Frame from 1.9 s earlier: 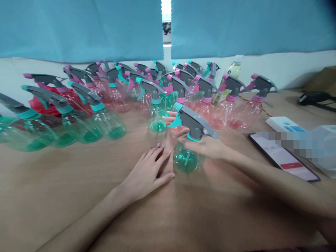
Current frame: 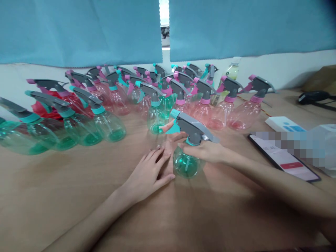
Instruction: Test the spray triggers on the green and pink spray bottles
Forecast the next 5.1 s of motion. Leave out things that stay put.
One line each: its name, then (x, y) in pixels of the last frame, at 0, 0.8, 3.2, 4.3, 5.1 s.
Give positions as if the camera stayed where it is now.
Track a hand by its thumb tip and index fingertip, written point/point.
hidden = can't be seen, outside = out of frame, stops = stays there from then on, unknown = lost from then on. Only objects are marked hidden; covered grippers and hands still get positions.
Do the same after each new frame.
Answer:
green spray bottle: (187, 153) (186, 153) (187, 155) (171, 157) (130, 138)
left hand: (174, 176)/(170, 154) (175, 177)/(171, 154) (174, 177)/(171, 154) (179, 179)/(166, 148) (132, 158)/(120, 137)
right hand: (181, 146)/(168, 138) (178, 144)/(163, 137) (179, 147)/(168, 146) (158, 151)/(148, 148) (117, 138)/(127, 125)

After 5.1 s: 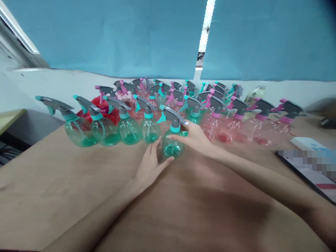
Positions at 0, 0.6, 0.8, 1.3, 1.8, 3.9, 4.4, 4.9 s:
green spray bottle: (173, 139) (170, 126) (170, 126) (171, 123) stops
green spray bottle: (194, 118) (194, 118) (194, 118) (194, 118) (191, 124) (276, 161) (281, 157) hidden
left hand: (172, 157)/(161, 137) (161, 155)/(157, 140) (162, 156)/(159, 141) (163, 158)/(163, 145) (166, 159)/(166, 150) (215, 171)/(213, 156) (215, 172)/(214, 158) (214, 173)/(212, 159)
right hand: (168, 137)/(172, 127) (166, 122)/(171, 121) (165, 121)/(171, 120) (191, 126)/(193, 124) (186, 127)/(196, 114) (265, 152)/(256, 140) (270, 147)/(276, 144) unknown

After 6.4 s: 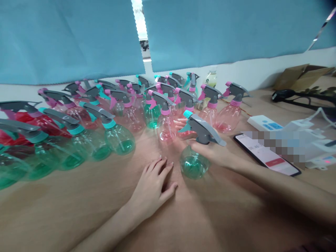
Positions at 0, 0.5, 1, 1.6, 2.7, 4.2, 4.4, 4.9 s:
right hand: (190, 142)/(178, 125) (190, 143)/(180, 130) (192, 143)/(181, 132) (192, 142)/(185, 134) (190, 143)/(177, 125) (191, 143)/(181, 133) (193, 144)/(186, 137) (192, 141)/(192, 137)

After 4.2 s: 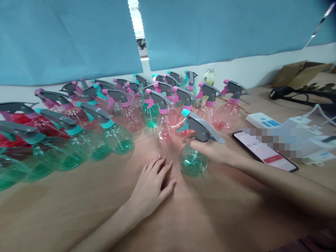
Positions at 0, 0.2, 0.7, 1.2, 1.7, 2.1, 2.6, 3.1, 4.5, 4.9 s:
right hand: (189, 142)/(179, 132) (191, 142)/(184, 135) (190, 140)/(190, 136) (191, 141)/(186, 134) (186, 139)/(175, 124) (186, 139)/(177, 128) (185, 138)/(178, 128) (187, 139)/(180, 132) (191, 141)/(185, 134) (189, 140)/(187, 137)

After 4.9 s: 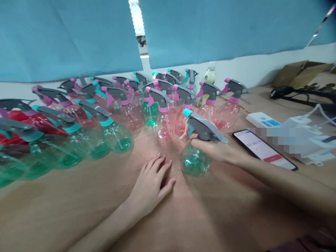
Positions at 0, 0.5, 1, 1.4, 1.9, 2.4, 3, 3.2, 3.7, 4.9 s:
right hand: (189, 139)/(187, 135) (188, 140)/(176, 124) (187, 139)/(174, 125) (186, 140)/(174, 120) (187, 140)/(174, 118) (188, 140)/(173, 120) (189, 140)/(178, 131) (190, 140)/(186, 133) (190, 140)/(196, 140) (182, 142)/(174, 127)

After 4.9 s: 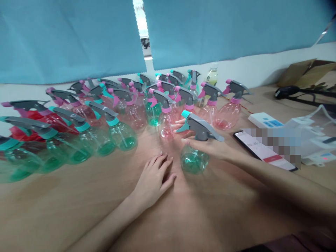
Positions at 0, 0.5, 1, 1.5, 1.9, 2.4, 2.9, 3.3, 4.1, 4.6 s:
green spray bottle: (195, 151) (195, 152) (184, 154) (146, 136) (145, 129) stops
pink spray bottle: (167, 122) (167, 122) (167, 122) (167, 122) (167, 122) (167, 122) (167, 123) (169, 131) (201, 164) (211, 163)
left hand: (174, 174)/(173, 160) (174, 173)/(172, 160) (159, 179)/(161, 167) (138, 177)/(142, 169) (138, 177)/(143, 171) (138, 177)/(143, 169) (140, 177)/(144, 169) (146, 178)/(150, 169) (202, 183)/(191, 154) (208, 183)/(201, 149)
right hand: (183, 141)/(176, 126) (195, 163)/(193, 137) (183, 160)/(190, 147) (143, 139)/(150, 123) (141, 131)/(148, 116) (156, 128)/(160, 121) (160, 124)/(170, 112) (162, 134)/(173, 122) (195, 164)/(194, 142) (203, 148)/(196, 133)

